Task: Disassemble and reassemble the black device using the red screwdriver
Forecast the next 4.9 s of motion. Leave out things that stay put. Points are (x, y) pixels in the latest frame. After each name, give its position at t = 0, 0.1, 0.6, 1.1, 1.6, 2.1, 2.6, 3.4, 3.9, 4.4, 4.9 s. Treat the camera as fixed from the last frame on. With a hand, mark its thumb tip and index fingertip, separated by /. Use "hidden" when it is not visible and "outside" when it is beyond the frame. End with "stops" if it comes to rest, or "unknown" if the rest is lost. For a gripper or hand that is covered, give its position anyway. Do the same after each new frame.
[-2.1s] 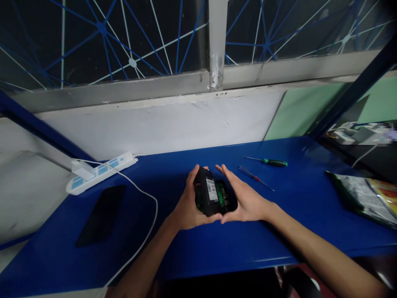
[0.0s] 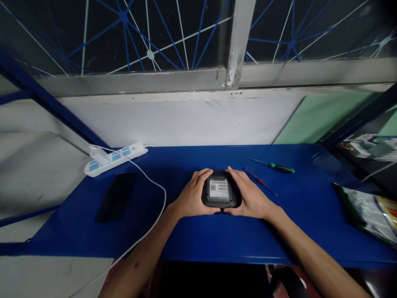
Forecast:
red screwdriver with clear handle: (261, 181) (261, 181) (261, 181) (261, 181) (261, 181) (261, 181) (261, 181) (261, 181) (261, 181) (255, 174) (248, 165)
left hand: (217, 210)/(214, 171) (217, 211)/(214, 171) (218, 209)/(213, 170) (218, 211)/(214, 172) (215, 216)/(215, 175) (216, 218)/(217, 179) (216, 218)/(217, 180) (217, 216)/(217, 182) (217, 214)/(217, 183) (216, 212)/(218, 186) (215, 209)/(217, 186)
right hand: (226, 213)/(229, 168) (226, 214)/(229, 168) (225, 212)/(228, 168) (226, 214)/(229, 167) (224, 217)/(225, 169) (224, 218)/(223, 171) (224, 219)/(222, 173) (223, 214)/(219, 177) (224, 209)/(219, 178) (248, 174)/(248, 165) (258, 165)/(261, 153)

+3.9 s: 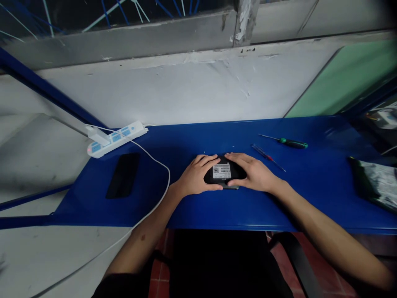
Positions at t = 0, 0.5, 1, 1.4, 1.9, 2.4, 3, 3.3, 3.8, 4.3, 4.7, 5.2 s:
red screwdriver with clear handle: (268, 157) (263, 149) (257, 140) (251, 141) (249, 142) (250, 145) (244, 146) (244, 146) (252, 145) (250, 149) stops
left hand: (222, 189)/(222, 160) (221, 187)/(223, 162) (221, 185)/(222, 163) (221, 184)/(221, 163) (221, 185)/(221, 163) (220, 185)/(221, 163) (220, 185)/(222, 163) (221, 184)/(222, 163) (220, 184)/(222, 163) (221, 185)/(221, 163) (221, 185)/(221, 163) (206, 160)/(210, 152)
right hand: (229, 184)/(225, 155) (255, 150)/(256, 141) (268, 139)/(273, 126) (261, 143)/(264, 133) (259, 143)/(262, 133) (258, 145)/(261, 135) (252, 147)/(254, 138) (252, 147)/(255, 138) (265, 137)/(266, 132) (260, 139)/(261, 135) stops

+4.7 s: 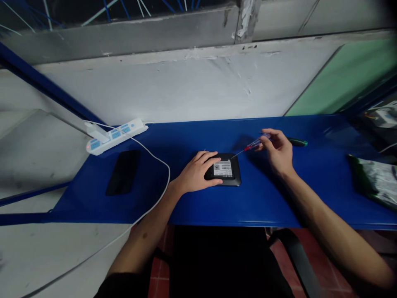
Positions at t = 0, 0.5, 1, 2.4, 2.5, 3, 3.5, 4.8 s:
red screwdriver with clear handle: (249, 147) (250, 145) (247, 149) (221, 145) (222, 143) (252, 158) (248, 161) (228, 154)
left hand: (221, 182)/(222, 160) (206, 157)/(211, 150) (211, 164)/(214, 158) (194, 154)/(203, 150) (194, 154)/(202, 150) (202, 156)/(209, 156) (208, 159)/(212, 160) (194, 150)/(197, 151)
right hand: (261, 138)/(262, 132) (263, 137)/(265, 131) (260, 138)/(261, 133) (230, 139)/(233, 135) (232, 138)/(235, 134) (261, 145)/(260, 141) (258, 147)/(255, 143) (239, 142)/(240, 137)

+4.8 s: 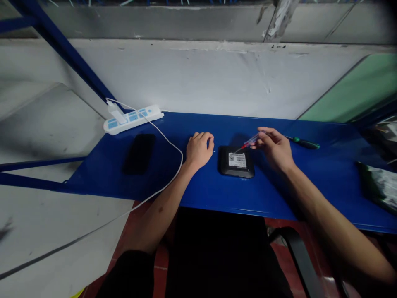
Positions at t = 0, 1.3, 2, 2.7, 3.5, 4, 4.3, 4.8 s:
red screwdriver with clear handle: (246, 146) (244, 152) (243, 153) (263, 155) stops
left hand: (211, 139)/(214, 141) (226, 144)/(225, 147) (231, 150)/(230, 152) (231, 157)/(227, 159) (221, 168)/(223, 163) (178, 175)/(171, 178) (155, 151)/(133, 138) (157, 150)/(132, 138)
right hand: (260, 134)/(260, 130) (258, 140)/(258, 136) (257, 142)/(256, 139) (275, 140)/(273, 138) (278, 140)/(276, 136) stops

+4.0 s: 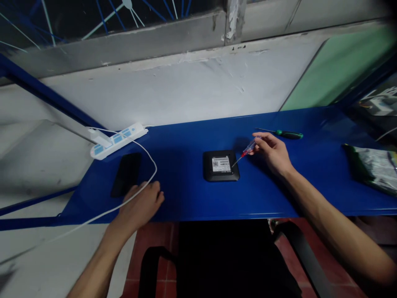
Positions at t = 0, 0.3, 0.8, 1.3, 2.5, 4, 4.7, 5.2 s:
red screwdriver with clear handle: (244, 154) (245, 155) (245, 155) (244, 153) (240, 141) stops
left hand: (164, 190)/(159, 195) (141, 169)/(118, 161) (142, 168)/(117, 161) (179, 233)/(192, 212) (220, 187)/(218, 151) stops
right hand: (255, 139)/(253, 136) (254, 139)/(253, 136) (255, 139)/(253, 136) (255, 139)/(253, 136) (253, 131)/(250, 119) (250, 135)/(253, 122) (253, 135)/(254, 120) (250, 137)/(254, 120)

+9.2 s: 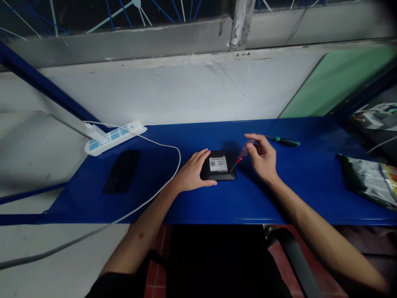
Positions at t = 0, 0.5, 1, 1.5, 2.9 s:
red screwdriver with clear handle: (240, 158) (239, 157) (239, 157) (238, 157) (220, 155)
right hand: (245, 144)/(244, 136) (247, 143)/(245, 131) (243, 145)/(244, 132) (243, 145)/(244, 131) (230, 148)/(228, 135)

